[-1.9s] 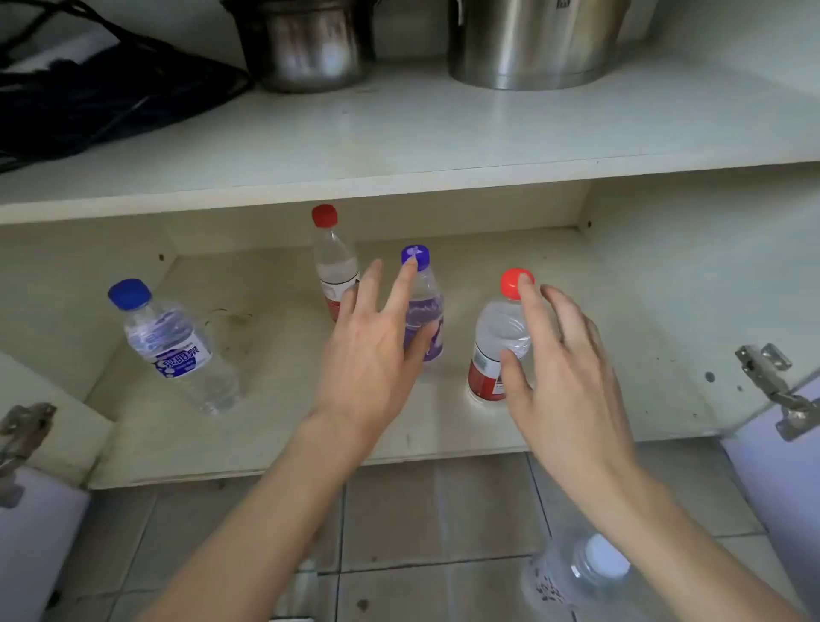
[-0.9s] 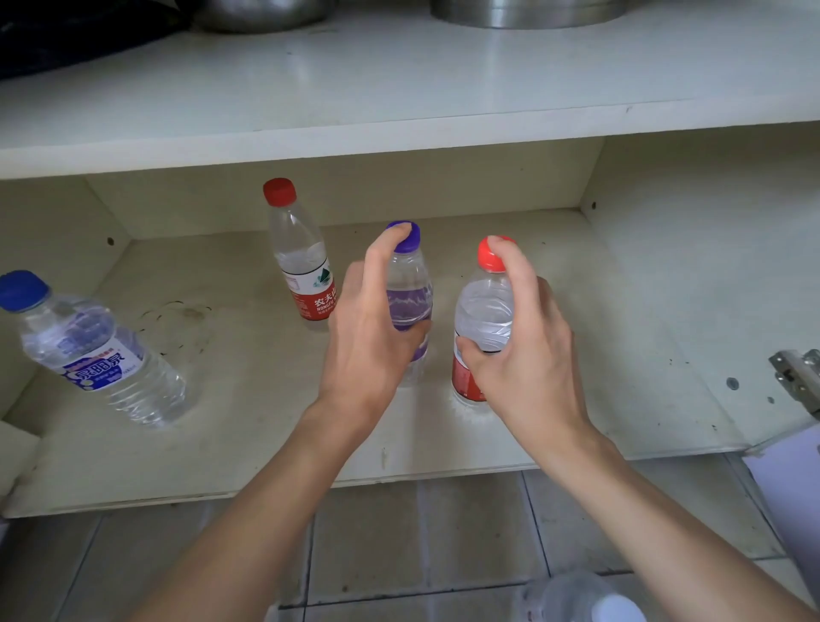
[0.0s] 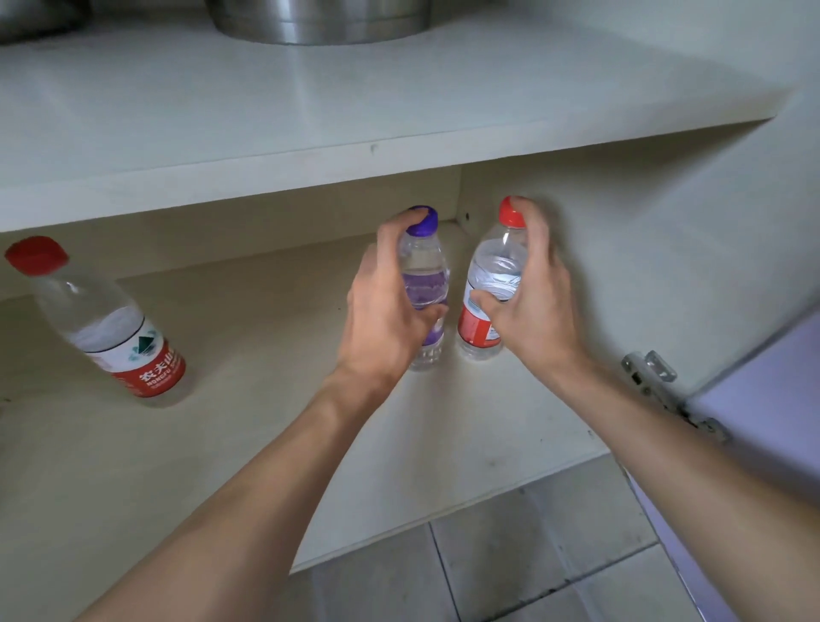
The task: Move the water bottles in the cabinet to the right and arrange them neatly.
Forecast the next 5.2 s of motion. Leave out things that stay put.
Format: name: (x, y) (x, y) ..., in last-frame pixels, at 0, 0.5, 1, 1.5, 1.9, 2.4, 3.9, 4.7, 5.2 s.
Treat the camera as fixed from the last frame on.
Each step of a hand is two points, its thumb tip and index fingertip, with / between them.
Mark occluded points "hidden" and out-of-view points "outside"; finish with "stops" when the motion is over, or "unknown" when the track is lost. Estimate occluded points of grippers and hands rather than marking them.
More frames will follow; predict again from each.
purple-label water bottle: (424, 285) (449, 263) stops
red-cap water bottle with landscape label: (492, 282) (503, 256) stops
blue-cap water bottle: outside outside outside outside outside outside outside (54, 419) (270, 367)
red-cap water bottle: (105, 327) (105, 327) (105, 327) (105, 327) (105, 327) (105, 327) (103, 331) (197, 364) (372, 342)
left hand: (435, 315)/(421, 223) (464, 289)/(451, 199) (467, 282)/(452, 193) (456, 296)/(438, 199) (329, 385)/(296, 329) outside outside (82, 451)/outside (299, 388)/(233, 290)
right hand: (481, 296)/(515, 203) (489, 267)/(525, 183) (491, 266)/(526, 180) (496, 276)/(543, 187) (421, 360)/(430, 304) (151, 474)/(132, 353) (79, 349)/(15, 238) (185, 383)/(129, 278) (357, 367)/(355, 257)

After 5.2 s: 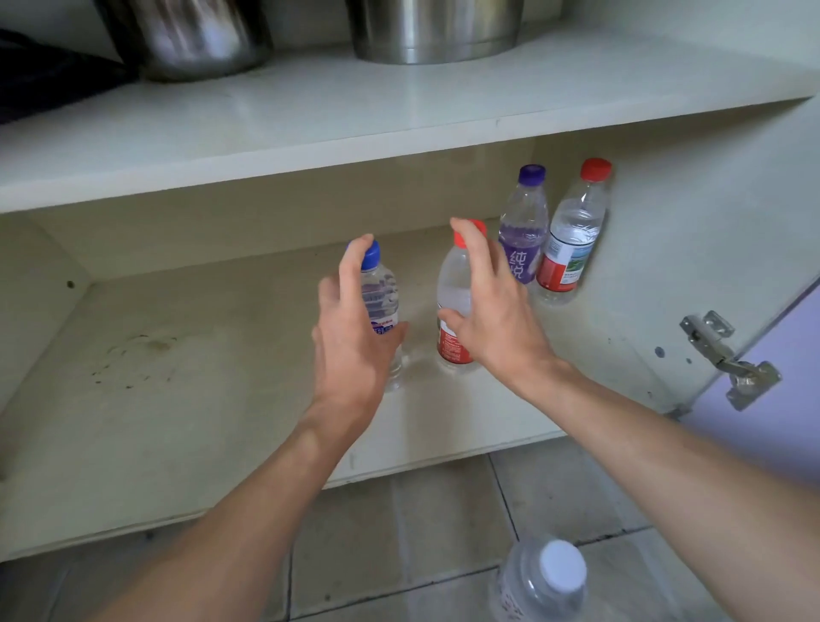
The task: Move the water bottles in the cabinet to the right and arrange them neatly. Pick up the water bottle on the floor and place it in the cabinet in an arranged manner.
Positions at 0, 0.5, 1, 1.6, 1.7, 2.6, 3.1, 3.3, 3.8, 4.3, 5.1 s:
blue-cap water bottle: (381, 308) (405, 275) (412, 250) stops
red-cap water bottle: (457, 298) (465, 269) (461, 246) stops
white-cap, white-label water bottle: (536, 583) (536, 583) (536, 583) (536, 583) (536, 583) (536, 583) (536, 583) (536, 583) (536, 583) (540, 579) (541, 551)
left hand: (401, 326)/(367, 240) (432, 292)/(397, 209) (436, 268)/(405, 187) (435, 267)/(404, 186) (440, 265)/(401, 179) (493, 384)/(445, 313) (611, 568)/(554, 467) (632, 621)/(577, 508) outside/(578, 539) outside/(562, 528) (559, 591)/(567, 507)
right hand: (446, 315)/(455, 220) (452, 283)/(463, 201) (448, 257)/(460, 177) (445, 259)/(460, 172) (448, 259)/(461, 168) (514, 348)/(520, 303) (675, 504)/(681, 435) (725, 602)/(733, 535) outside outside outside/(790, 583)

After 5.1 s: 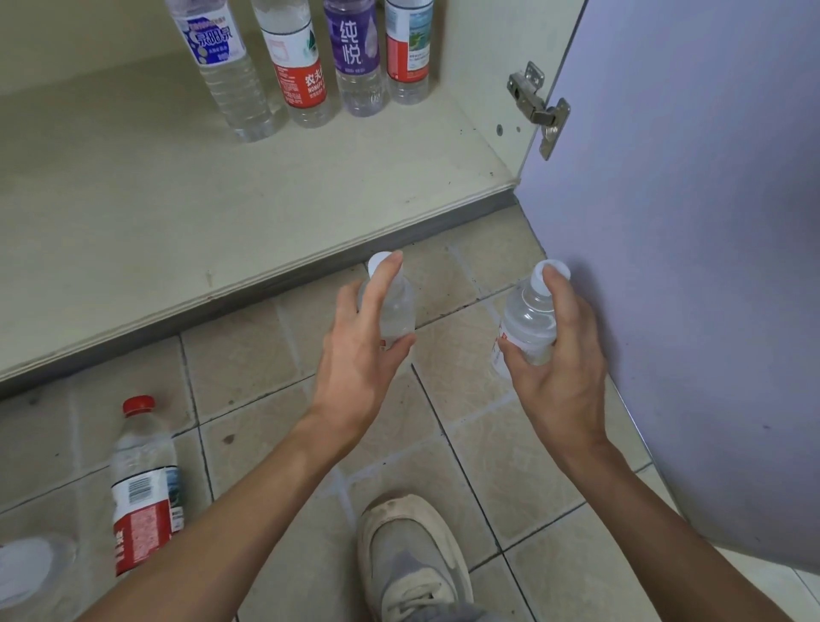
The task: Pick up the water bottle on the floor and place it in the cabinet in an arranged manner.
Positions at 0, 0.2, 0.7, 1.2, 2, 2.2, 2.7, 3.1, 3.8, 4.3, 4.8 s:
white-cap, white-label water bottle: (392, 312) (391, 295) (235, 181) (61, 177) (74, 93) (73, 81) (72, 72) (74, 74) (88, 93) stops
white-cap, white-label water bottle: (527, 323) (510, 304) (380, 163) (169, 137) (137, 75) (135, 68) (133, 59) (136, 61) (151, 79) stops
left hand: (408, 336)/(393, 257) (407, 326)/(392, 242) (288, 226)/(188, 62) (110, 192)/outside (116, 117)/outside (115, 106)/outside (116, 88)/outside (119, 86)/outside (9, 120)/outside outside outside
right hand: (506, 337)/(552, 270) (490, 323)/(534, 249) (367, 197)/(393, 59) (172, 167)/(108, 20) (128, 99)/outside (121, 91)/outside (111, 75)/outside (118, 82)/outside (83, 102)/(27, 8) (17, 293)/(22, 236) (100, 435)/(116, 409)

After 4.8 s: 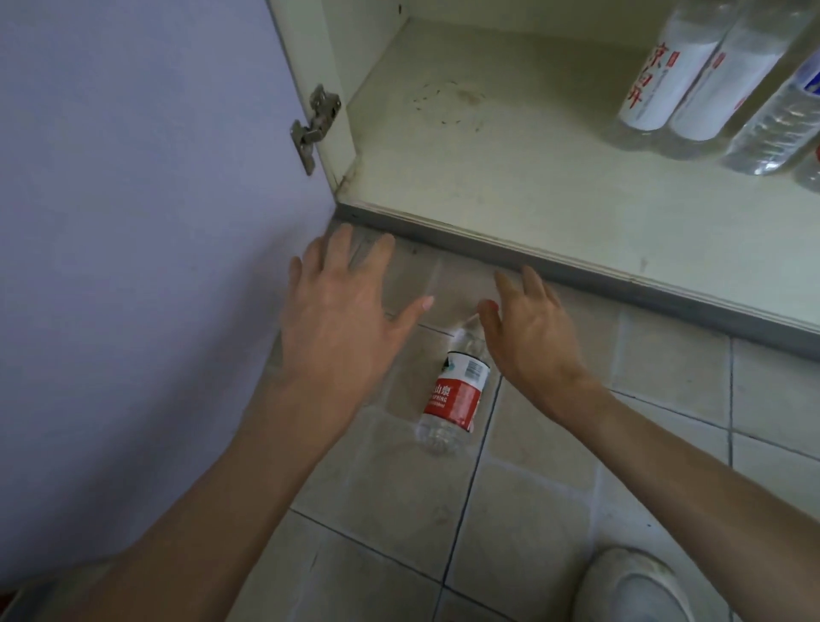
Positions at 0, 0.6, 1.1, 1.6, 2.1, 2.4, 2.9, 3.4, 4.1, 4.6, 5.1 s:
white-cap, white-label water bottle: (373, 334) (373, 334) (370, 320) (371, 310) (391, 309) (513, 275) outside outside outside outside outside
red-cap water bottle: (460, 381) (460, 381) (460, 378) (458, 376) (485, 339) (601, 304) outside outside outside outside outside
left hand: (427, 292)/(378, 238) (375, 351)/(345, 276) (390, 343)/(356, 266) (387, 331)/(356, 257) (409, 326)/(388, 243) (533, 298)/(537, 188) outside outside outside outside outside
right hand: (493, 316)/(507, 306) (453, 326)/(484, 304) (447, 339)/(484, 297) (439, 340)/(474, 289) (463, 334)/(500, 261) (593, 297)/(668, 216) outside outside outside outside outside

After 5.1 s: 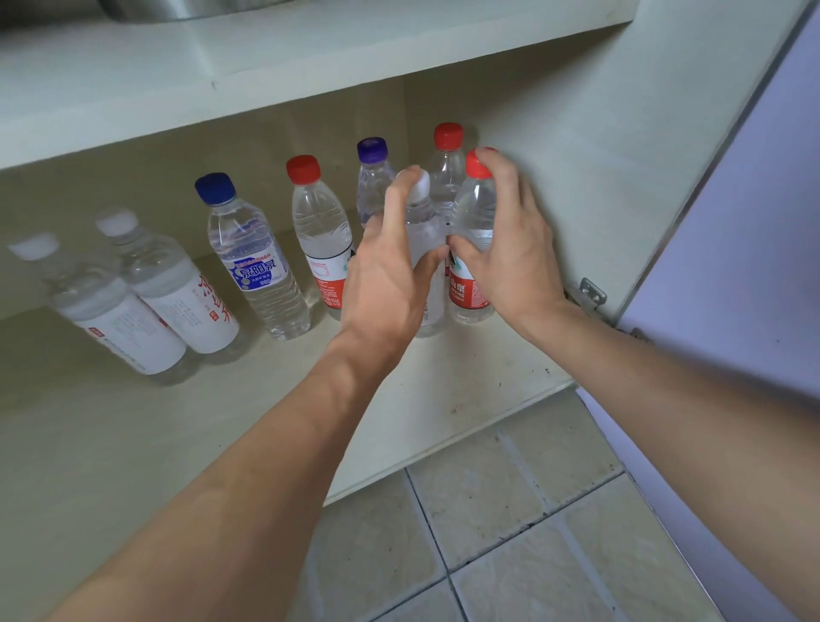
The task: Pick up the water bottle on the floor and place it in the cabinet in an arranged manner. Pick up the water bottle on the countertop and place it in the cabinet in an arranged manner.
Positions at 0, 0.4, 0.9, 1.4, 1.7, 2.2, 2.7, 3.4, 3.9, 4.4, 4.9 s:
left hand: (438, 249)/(411, 173) (419, 278)/(380, 214) (295, 426)/(232, 380) unknown
right hand: (455, 243)/(479, 158) (462, 273)/(487, 211) (366, 400)/(376, 350) unknown

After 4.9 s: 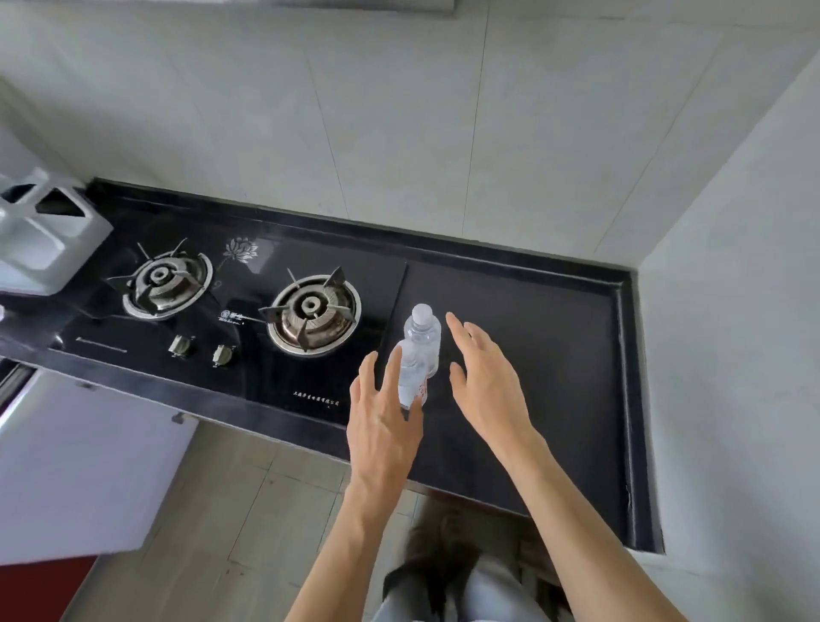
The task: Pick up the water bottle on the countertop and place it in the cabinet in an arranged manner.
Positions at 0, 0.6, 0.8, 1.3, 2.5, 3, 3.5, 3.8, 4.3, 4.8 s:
white-cap, white-label water bottle: (410, 375) (409, 372) (403, 366) (391, 358) (270, 488) outside outside outside outside outside
white-cap, white-label water bottle: (424, 339) (421, 341) (419, 333) (420, 327) (378, 508) outside outside outside outside outside
left hand: (419, 403)/(398, 348) (429, 382)/(399, 340) (421, 375)/(385, 333) (407, 355)/(362, 320) (280, 508)/(232, 445) outside outside outside outside outside
right hand: (452, 364)/(456, 312) (432, 360)/(418, 309) (422, 350)/(413, 299) (418, 336)/(421, 281) (346, 530)/(402, 484) outside outside outside outside outside

